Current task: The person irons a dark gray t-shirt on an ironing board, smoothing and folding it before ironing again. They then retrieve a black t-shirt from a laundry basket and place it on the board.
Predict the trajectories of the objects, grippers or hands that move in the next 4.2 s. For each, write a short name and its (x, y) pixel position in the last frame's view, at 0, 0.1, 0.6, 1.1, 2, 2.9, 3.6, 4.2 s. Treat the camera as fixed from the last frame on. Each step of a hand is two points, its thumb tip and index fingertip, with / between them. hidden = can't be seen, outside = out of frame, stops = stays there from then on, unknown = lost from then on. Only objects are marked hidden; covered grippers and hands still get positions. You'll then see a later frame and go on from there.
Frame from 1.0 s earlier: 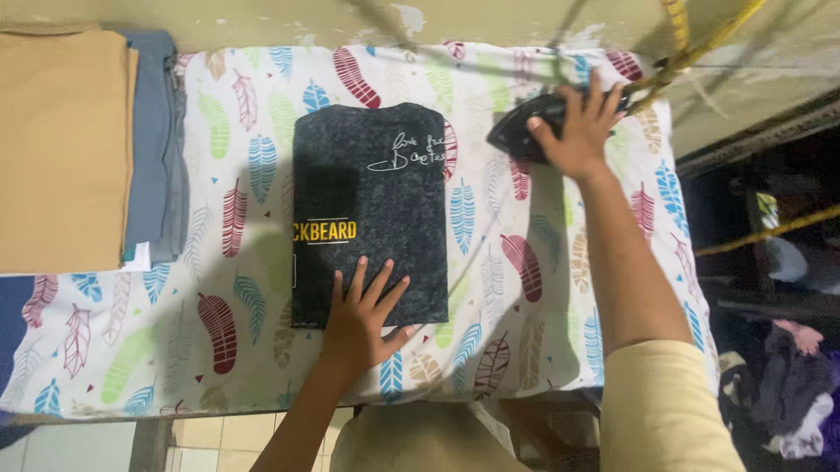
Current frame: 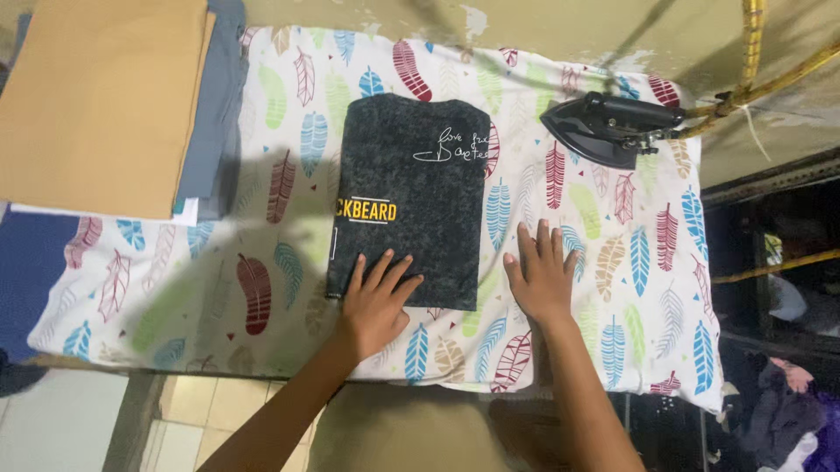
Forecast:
folded dark gray printed t-shirt: (408, 203) (408, 203) (388, 199) (309, 248) (59, 83) (50, 74) stops
left hand: (404, 314)/(419, 277) (405, 307)/(417, 273) (359, 269)/(366, 234) (215, 301)/(228, 293) (72, 198)/(77, 170) (141, 113)/(126, 89) (166, 34)/(152, 28) (187, 34)/outside
right hand: (510, 258)/(525, 227) (507, 256)/(522, 226) (448, 263)/(433, 255) (326, 212)/(312, 204) (312, 166)/(311, 149) (353, 208)/(364, 187) (355, 202)/(365, 183) (355, 200)/(367, 183)

